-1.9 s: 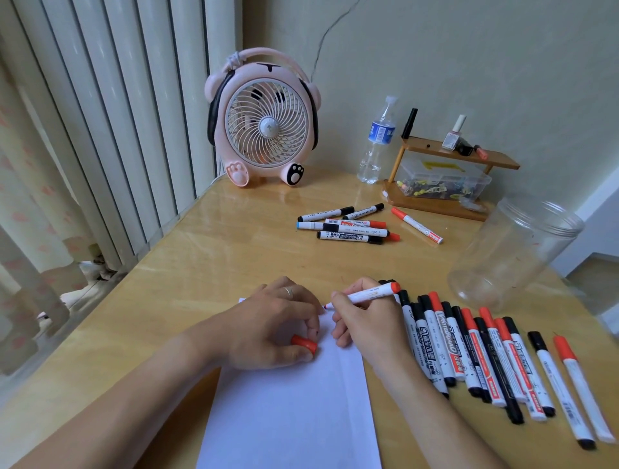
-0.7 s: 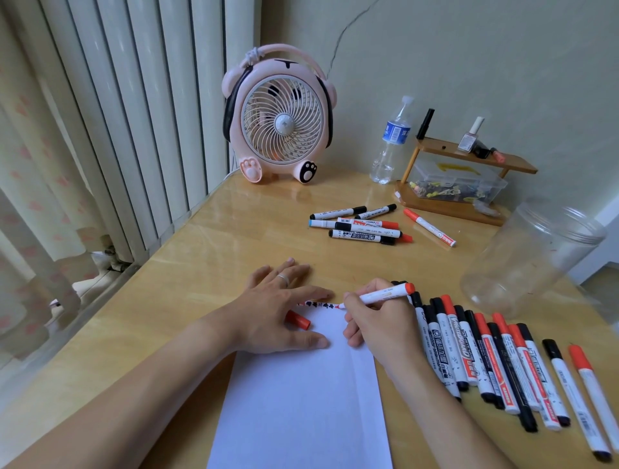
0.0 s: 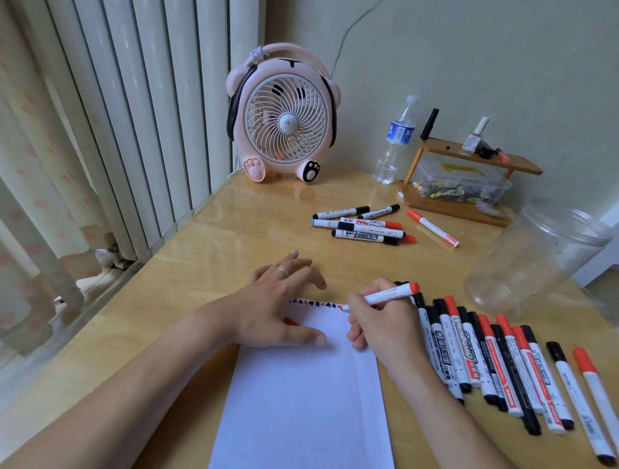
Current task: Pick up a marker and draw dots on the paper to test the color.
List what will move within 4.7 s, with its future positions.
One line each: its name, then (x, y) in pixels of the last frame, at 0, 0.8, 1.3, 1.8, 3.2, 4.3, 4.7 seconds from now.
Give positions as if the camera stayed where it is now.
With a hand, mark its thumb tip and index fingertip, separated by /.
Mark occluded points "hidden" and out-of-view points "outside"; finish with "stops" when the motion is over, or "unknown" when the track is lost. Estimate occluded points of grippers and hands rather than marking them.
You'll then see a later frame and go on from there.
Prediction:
white marker with red end: (383, 296) (386, 297) (367, 288) (362, 296) (375, 315) hidden hidden
red marker cap: (291, 322) (321, 292) (320, 289) (320, 288) (347, 297) (425, 288) (449, 286)
left hand: (322, 338)/(324, 287) (316, 295)/(316, 286) (312, 293)/(324, 286) (320, 286)/(321, 287) (342, 305)/(350, 284) (370, 347)/(388, 318) (345, 303)/(361, 299)
right hand: (353, 298)/(358, 304) (349, 287)/(357, 301) (363, 274)/(332, 285) (362, 295)/(365, 294) (366, 302)/(368, 323) (414, 260)/(410, 255) (382, 233)/(379, 223)

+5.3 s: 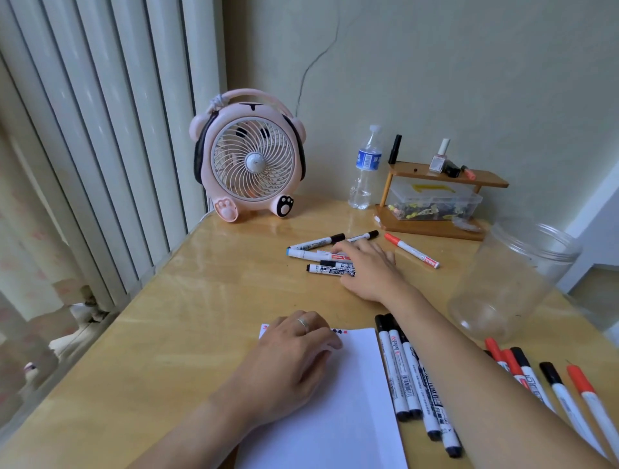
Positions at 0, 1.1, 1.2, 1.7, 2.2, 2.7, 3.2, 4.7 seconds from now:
white marker with red label: (339, 257) (330, 342) (323, 325) (360, 334) (333, 373) (319, 365) (351, 343) (378, 344)
red marker cap: hidden hidden hidden (308, 326) (304, 326) (301, 326) (297, 325) (299, 342)
left hand: (323, 351)/(338, 348) (308, 325)/(318, 302) (307, 324)/(311, 293) (312, 329)/(308, 339) (320, 350)/(306, 372) (311, 341)/(301, 359) (294, 318)/(292, 333) (294, 340)/(300, 338)
right hand: (345, 275)/(333, 252) (328, 340)/(335, 343) (327, 332)/(329, 340) (349, 320)/(347, 327) (318, 363)/(328, 363) (310, 372)/(327, 372) (328, 333)/(368, 363) (343, 335)/(351, 343)

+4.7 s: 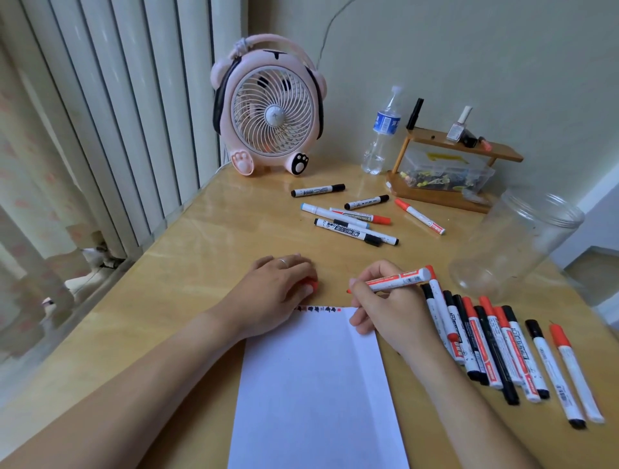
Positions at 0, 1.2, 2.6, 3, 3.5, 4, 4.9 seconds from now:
white marker with red label: (392, 281) (386, 294) (395, 290) (397, 286) (375, 269) (361, 293) (347, 293)
red marker cap: (312, 285) (305, 286) hidden (324, 285) (328, 278) (322, 288) (325, 290)
left hand: (309, 282)/(313, 282) (329, 336)/(340, 276) (309, 286)/(333, 279) (315, 282)/(338, 260) (324, 280)/(334, 267) (320, 282)/(311, 291) (318, 284)/(315, 290)
right hand: (354, 281)/(361, 288) (360, 296)/(371, 303) (368, 293)/(378, 303) (358, 276)/(361, 287) (386, 251)/(340, 270) (340, 307)/(341, 290) (342, 284)/(344, 314)

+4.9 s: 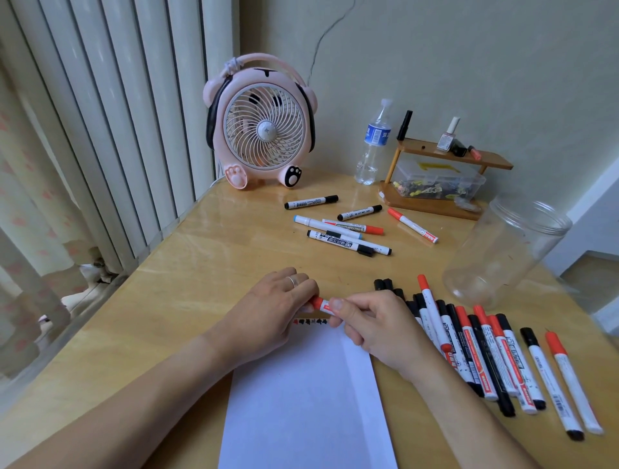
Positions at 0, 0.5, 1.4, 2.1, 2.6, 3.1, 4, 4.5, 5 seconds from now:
white marker with red label: (329, 308) (364, 300) (412, 328) stops
red marker cap: (315, 303) (345, 287) hidden hidden (403, 290) stops
white marker with black end: (364, 244) (364, 244) (364, 244) (350, 242) (361, 242) (332, 303) (326, 306) (372, 271) (393, 252)
black marker cap: (333, 234) (333, 234) (333, 234) (339, 238) (346, 236) (312, 302) (301, 284) (294, 275) hidden
left hand: (309, 296)/(306, 302) (332, 317)/(328, 271) (310, 305)/(313, 280) (297, 286)/(311, 283) (298, 288)/(310, 283) (311, 286)/(313, 302) (322, 288)/(312, 307) (299, 277)/(300, 274) (340, 336)/(346, 284)
right hand: (332, 296)/(335, 326) (355, 302)/(359, 302) (403, 271)/(415, 273) (366, 240)/(361, 245) (363, 244)/(363, 240) (339, 308)/(331, 304) (318, 305)/(334, 312) (373, 266)/(361, 250) (365, 275)/(368, 261)

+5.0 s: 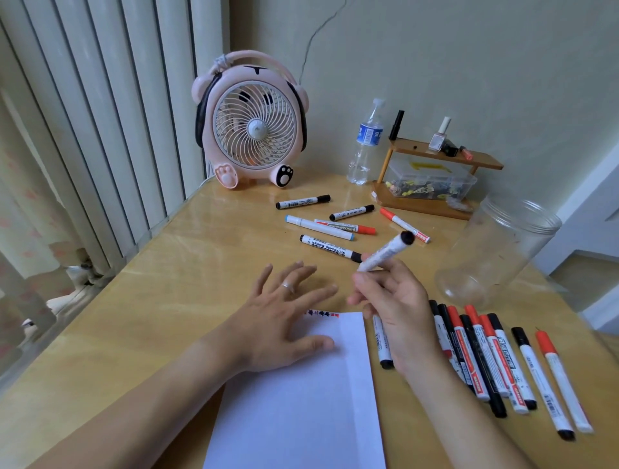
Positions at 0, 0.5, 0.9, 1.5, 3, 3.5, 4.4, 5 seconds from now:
white marker with black end: (385, 252) (375, 294) (366, 296) (362, 298) (360, 302) (359, 300) (363, 300) (354, 306)
left hand: (331, 338)/(337, 285) (319, 353)/(325, 297) (319, 356)/(323, 296) (318, 351)/(323, 293) (311, 341)/(320, 302) (312, 341)/(321, 303) (306, 317)/(314, 285) (291, 287)/(306, 265)
right hand: (357, 276)/(360, 262) (349, 292)/(352, 297) (341, 299)/(342, 303) (336, 300)/(346, 303) (336, 299)/(340, 307) (335, 297)/(339, 305) (338, 300)/(343, 307) (327, 305)/(328, 297)

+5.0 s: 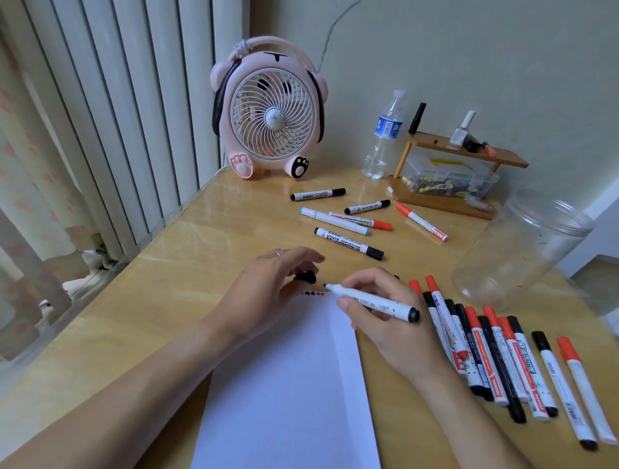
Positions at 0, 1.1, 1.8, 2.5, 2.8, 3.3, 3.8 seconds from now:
white marker with black end: (372, 302) (352, 301) (355, 308) (421, 343) outside outside hidden
black marker cap: (306, 277) hidden hidden hidden outside hidden hidden
left hand: (305, 279)/(321, 258) (318, 272)/(311, 293) (324, 277)/(313, 293) (383, 315)/(381, 311) (525, 393)/(566, 345) outside outside
right hand: (343, 299)/(344, 291) (343, 309)/(343, 300) (344, 300)/(337, 311) (414, 344)/(404, 337) outside/(611, 395) outside outside

